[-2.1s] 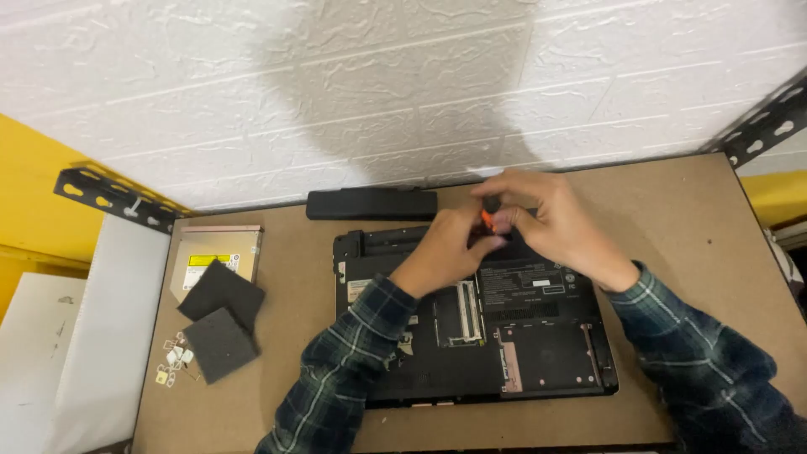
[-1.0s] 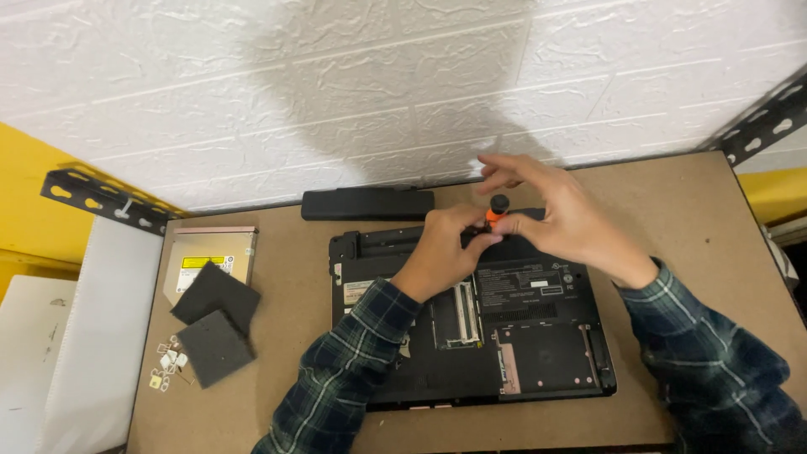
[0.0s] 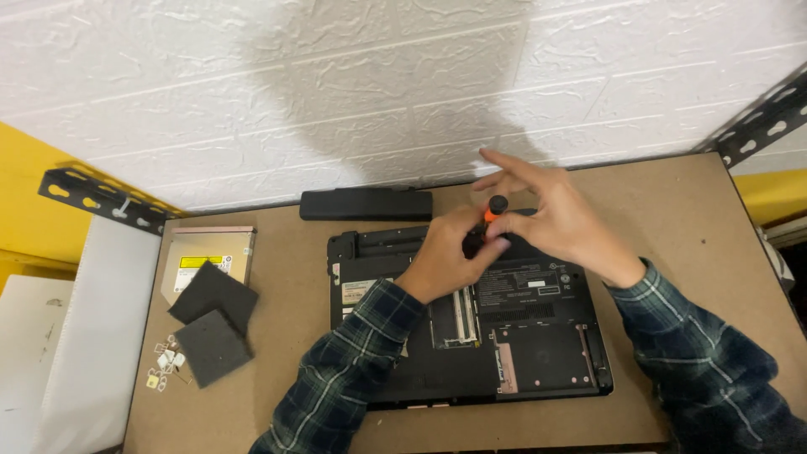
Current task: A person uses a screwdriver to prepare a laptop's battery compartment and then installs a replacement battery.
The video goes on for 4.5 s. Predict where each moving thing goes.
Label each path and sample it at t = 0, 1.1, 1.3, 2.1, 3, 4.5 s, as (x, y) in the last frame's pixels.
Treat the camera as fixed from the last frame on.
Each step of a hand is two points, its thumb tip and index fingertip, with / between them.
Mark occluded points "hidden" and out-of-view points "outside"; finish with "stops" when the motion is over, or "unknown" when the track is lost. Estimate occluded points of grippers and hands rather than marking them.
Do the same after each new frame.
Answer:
left hand: (509, 243)/(497, 226) (502, 235)/(500, 226) (502, 236)/(498, 218) (522, 250)/(503, 216) (502, 237)/(502, 226) (498, 235)/(496, 209)
right hand: (481, 236)/(480, 155) (488, 224)/(477, 151) (481, 248)/(480, 159) (479, 232)/(483, 153) (483, 226)/(488, 147) (481, 220)/(486, 147)

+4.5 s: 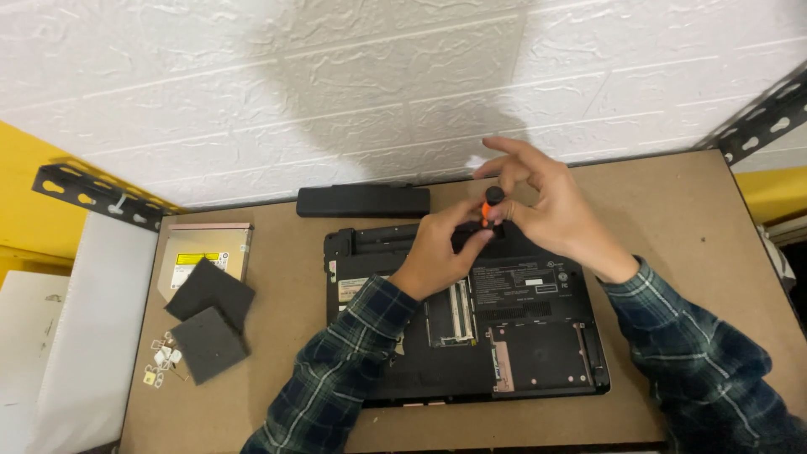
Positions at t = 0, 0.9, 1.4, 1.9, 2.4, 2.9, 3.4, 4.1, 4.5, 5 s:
orange and black screwdriver: (487, 212) (483, 221) (437, 196) (416, 206) (401, 204) (367, 257) outside outside outside (229, 415)
left hand: (497, 233)/(496, 207) (490, 235)/(487, 228) (456, 215)/(455, 191) (438, 221)/(433, 199) (425, 217)/(416, 200) (397, 264)/(380, 253) outside outside outside (254, 418)/(235, 401)
right hand: (480, 218)/(486, 145) (470, 247)/(476, 156) (493, 238)/(512, 213) (496, 238)/(495, 224) (481, 231)/(482, 229) (501, 217)/(504, 225) (493, 398)/(500, 375) (465, 411)/(465, 415) (408, 425)/(386, 359) (482, 397)/(478, 381)

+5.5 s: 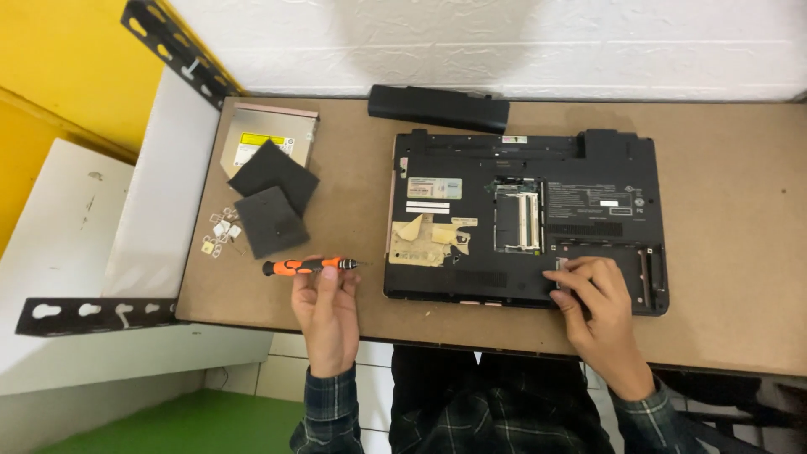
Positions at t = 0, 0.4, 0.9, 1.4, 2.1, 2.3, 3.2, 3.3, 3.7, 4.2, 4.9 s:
orange and black screwdriver: (311, 266) (342, 248) (351, 249) (377, 245) (382, 245) (377, 248) (372, 241) (367, 239) (376, 242) stops
left hand: (329, 270)/(319, 260) (370, 253)/(354, 239) (379, 254)/(365, 242) (394, 256)/(390, 243) (400, 248)/(399, 247) (390, 258)/(397, 261) (394, 245)/(391, 244) (386, 250)/(382, 241) (396, 246)/(392, 247) (397, 246)/(393, 246) (391, 251)/(394, 245)
right hand: (556, 287)/(547, 275) (552, 287)/(545, 276) (551, 287)/(544, 278) (544, 280)/(537, 259) (364, 271)/(355, 241) (361, 264)/(335, 243) (355, 280)/(347, 240) (358, 277)/(331, 225) (357, 274)/(351, 238) (366, 274)/(356, 238) (374, 243)/(350, 234)

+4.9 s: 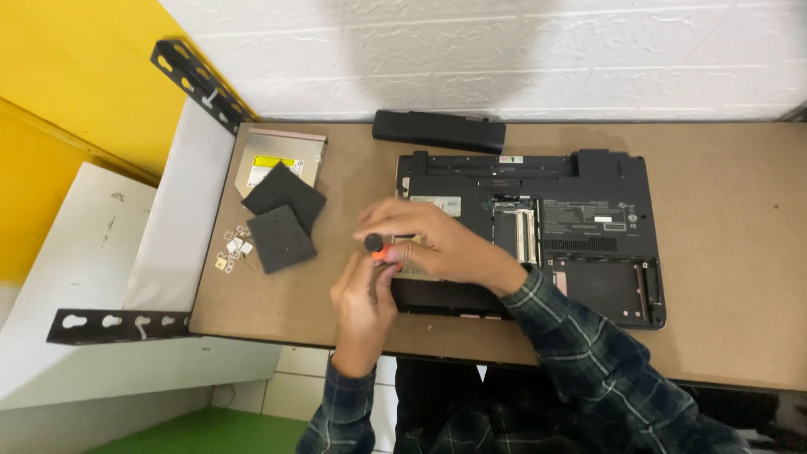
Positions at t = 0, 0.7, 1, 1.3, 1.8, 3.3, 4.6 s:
right hand: (375, 255)/(354, 247) (367, 290)/(360, 265) (373, 268)/(348, 258) (377, 292)/(365, 257) (369, 283)/(366, 254) (375, 270)/(356, 267) (379, 297)/(359, 236)

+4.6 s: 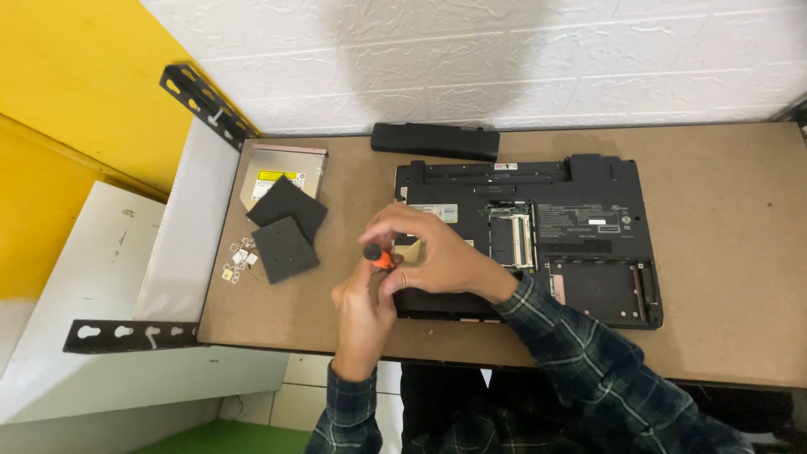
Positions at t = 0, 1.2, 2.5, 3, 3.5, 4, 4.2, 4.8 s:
orange and black screwdriver: (382, 259) (355, 259) (393, 250) (392, 255) (393, 256) (386, 259) stops
left hand: (390, 277)/(395, 262) (376, 269)/(361, 245) (394, 265)/(394, 263) (400, 269)/(399, 267) (395, 267)/(396, 266) (396, 267)/(389, 275) (386, 273)/(394, 262) (404, 273)/(400, 263)
right hand: (379, 301)/(360, 245) (403, 234)/(394, 200) (375, 273)/(384, 248) (375, 281)/(370, 259) (380, 285)/(374, 260) (380, 266)/(361, 252) (386, 258)/(359, 261) (373, 273)/(365, 256)

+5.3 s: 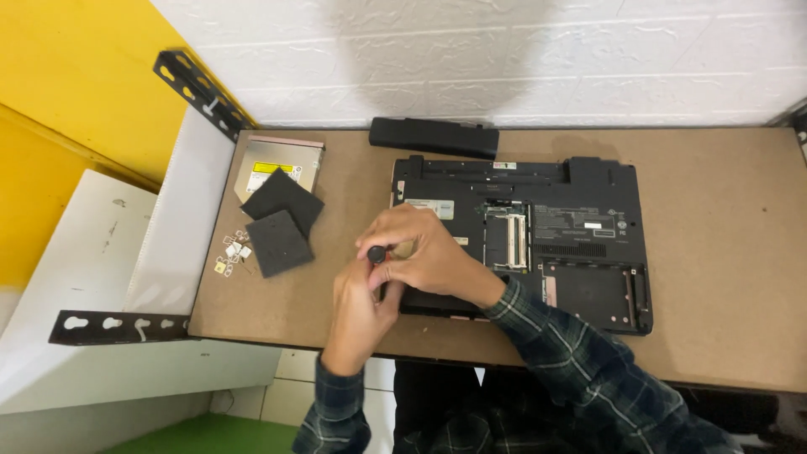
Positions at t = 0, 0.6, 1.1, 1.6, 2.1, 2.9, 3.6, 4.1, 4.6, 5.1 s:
orange and black screwdriver: (380, 257) (383, 250) (370, 250) (347, 253) (331, 262) (416, 259) (412, 261) (379, 290) (391, 290) (354, 258)
left hand: (397, 277)/(393, 269) (394, 265)/(388, 269) (384, 264)/(383, 250) (365, 265)/(358, 243) (350, 268)/(335, 250) (437, 267)/(426, 260) (436, 268)/(423, 261) (400, 298)/(386, 288) (414, 295)/(405, 289) (373, 265)/(360, 260)
right hand: (363, 290)/(356, 262) (371, 281)/(370, 242) (392, 246)/(380, 201) (393, 232)/(388, 214) (386, 280)/(363, 241) (512, 303)/(509, 274) (524, 295)/(523, 274) (593, 275)/(600, 264) (594, 278)/(599, 266) (504, 283)/(504, 248)

